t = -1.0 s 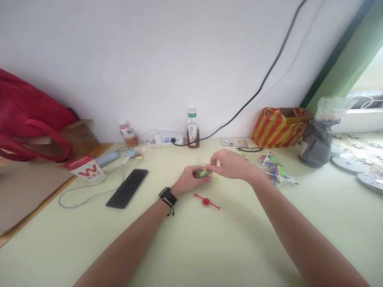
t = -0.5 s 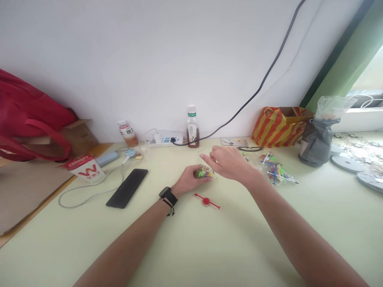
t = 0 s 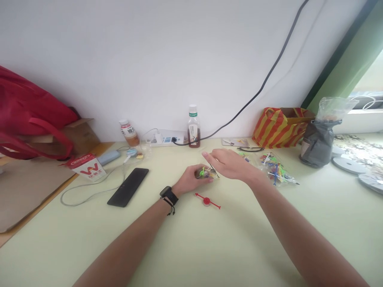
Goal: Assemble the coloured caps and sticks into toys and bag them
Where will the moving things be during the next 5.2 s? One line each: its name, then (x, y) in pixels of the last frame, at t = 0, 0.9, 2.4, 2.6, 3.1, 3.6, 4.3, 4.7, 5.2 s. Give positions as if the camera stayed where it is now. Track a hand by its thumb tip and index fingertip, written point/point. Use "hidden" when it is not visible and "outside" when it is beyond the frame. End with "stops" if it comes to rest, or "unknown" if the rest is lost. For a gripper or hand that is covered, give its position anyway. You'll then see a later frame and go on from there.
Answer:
red cap-and-stick toy: (206, 201) (206, 201) (206, 201) (206, 201) (206, 201) (206, 201) (206, 201) (201, 172) (213, 149)
right hand: (204, 153)/(216, 169) (200, 155)/(207, 176) (213, 164)/(208, 165) (212, 157)/(211, 163) (203, 158)/(213, 174) (209, 164)/(208, 169) (202, 197)/(206, 196) (200, 167)/(198, 170) (213, 145)/(208, 148)

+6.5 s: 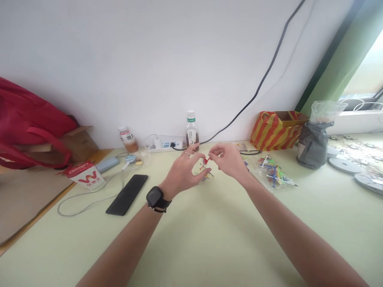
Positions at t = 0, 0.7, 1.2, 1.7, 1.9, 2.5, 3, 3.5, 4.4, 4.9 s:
small clear plastic bag: (204, 170) (203, 175) (202, 178) (202, 180) (203, 179) (199, 177) (201, 177) (197, 180) (191, 166) (196, 174)
red cap-and-stick toy: (205, 160) (204, 162) (203, 169) (200, 172) (200, 174) (197, 171) (202, 174) (199, 179) (190, 164) (196, 171)
bunch of coloured cap-and-stick toys: (204, 173) (203, 178) (202, 181) (201, 184) (202, 183) (199, 180) (200, 181) (197, 184) (191, 169) (196, 178)
left hand: (209, 169)/(207, 161) (203, 166)/(206, 167) (204, 168)/(204, 169) (203, 165)/(205, 169) (202, 165)/(204, 168) (202, 164)/(203, 167) (201, 164)/(201, 168) (199, 163)/(197, 165) (189, 154)/(185, 155) (196, 160)/(192, 160)
right hand: (212, 155)/(210, 156) (212, 156)/(207, 157) (209, 161)/(204, 164) (208, 164)/(203, 164) (211, 165)/(208, 167) (205, 176)/(203, 175) (204, 175)/(211, 176) (209, 175)/(206, 175) (203, 175)/(203, 175) (203, 166)/(201, 163)

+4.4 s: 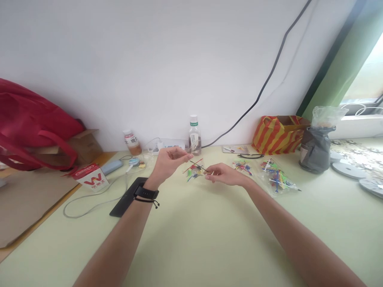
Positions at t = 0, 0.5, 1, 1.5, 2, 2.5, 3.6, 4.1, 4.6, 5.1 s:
small clear plastic bag: (195, 169) (200, 176) (200, 178) stops
red cap-and-stick toy: (193, 167) (199, 174) (200, 177) stops
bunch of coloured cap-and-stick toys: (194, 172) (199, 180) (200, 182) stops
left hand: (194, 158)/(189, 158) (200, 163)/(196, 163) (203, 167)/(199, 167) (198, 168)/(197, 168) (193, 163)/(194, 163) (196, 167)/(196, 164) (194, 168)/(194, 167) (196, 168)/(196, 168) (194, 169)/(194, 170) (200, 172)/(199, 169)
right hand: (207, 178)/(206, 178) (207, 169)/(205, 166) (207, 167)/(204, 164) (209, 166)/(207, 165) (213, 163)/(209, 163) (209, 166)/(208, 161) (211, 166)/(210, 166) (208, 167)/(208, 167) (210, 167)/(207, 166) (207, 170)/(205, 166)

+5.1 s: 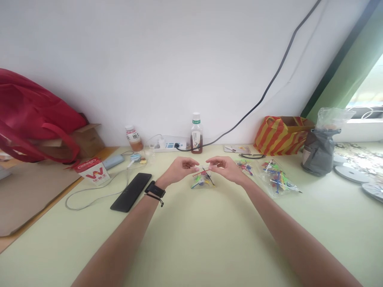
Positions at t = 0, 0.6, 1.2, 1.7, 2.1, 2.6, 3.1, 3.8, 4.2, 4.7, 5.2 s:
small clear plastic bag: (202, 178) (202, 180) (201, 186) (201, 187) (200, 188) (202, 182) (200, 181) (199, 183) (200, 179) stops
red cap-and-stick toy: (203, 174) (203, 176) (203, 181) (203, 182) (202, 183) (201, 179) (200, 177) (199, 179) (200, 175) stops
bunch of coloured cap-and-stick toys: (202, 181) (202, 183) (201, 189) (200, 190) (200, 192) (201, 186) (200, 184) (199, 187) (200, 183) stops
left hand: (201, 170)/(200, 167) (199, 172)/(195, 173) (201, 174)/(195, 178) (204, 176)/(200, 182) (203, 174)/(200, 180) (200, 172)/(197, 176) (199, 169)/(195, 176) (197, 170)/(195, 170) (196, 166)/(194, 165) (197, 166)/(197, 166) (195, 170)/(195, 168)
right hand: (208, 168)/(206, 165) (207, 169)/(208, 173) (206, 173)/(209, 178) (206, 177)/(208, 182) (210, 177)/(210, 179) (207, 172)/(207, 171) (210, 168)/(205, 164) (207, 171)/(204, 166) (210, 168)/(206, 164) (208, 167)/(206, 164) (210, 169)/(207, 168)

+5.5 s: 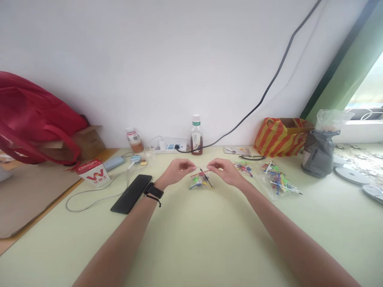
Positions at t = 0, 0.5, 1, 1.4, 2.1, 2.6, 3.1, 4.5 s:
small clear plastic bag: (201, 179) (202, 178) (201, 185) (203, 191) (250, 173) (254, 183) stops
red cap-and-stick toy: (201, 174) (202, 173) (202, 180) (204, 185) hidden hidden hidden hidden
bunch of coloured cap-and-stick toys: (200, 182) (201, 182) (201, 188) (203, 195) (233, 189) (256, 185) stops
left hand: (197, 169)/(196, 170) (196, 169)/(195, 168) (202, 172)/(201, 175) (201, 177)/(196, 180) (196, 170)/(194, 173) (214, 200)/(213, 193) (235, 210)/(237, 203) (262, 245)/(244, 240)
right hand: (208, 168)/(207, 169) (212, 168)/(209, 167) (206, 174)/(205, 175) (208, 178)/(210, 183) (230, 180)/(225, 181) (230, 184)/(226, 181) (222, 171)/(219, 175) (192, 204)/(190, 198)

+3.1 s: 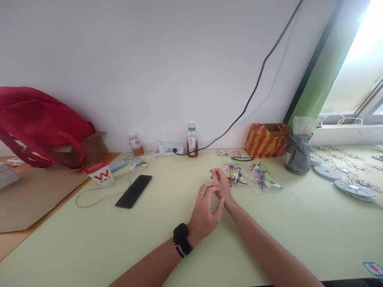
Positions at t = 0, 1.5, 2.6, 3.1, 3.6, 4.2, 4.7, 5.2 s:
small clear plastic bag: (237, 176) (237, 176) (237, 176) (237, 176) (237, 176) (234, 174) (199, 194) (191, 165)
red cap-and-stick toy: hidden hidden hidden hidden hidden hidden (203, 200) (191, 179)
bunch of coloured cap-and-stick toys: (238, 177) (238, 177) (238, 177) (238, 177) (238, 177) (234, 172) (198, 189) (190, 170)
left hand: (222, 200)/(223, 194) (243, 228)/(230, 227) unknown
right hand: (212, 170)/(210, 174) (186, 199)/(185, 194) unknown

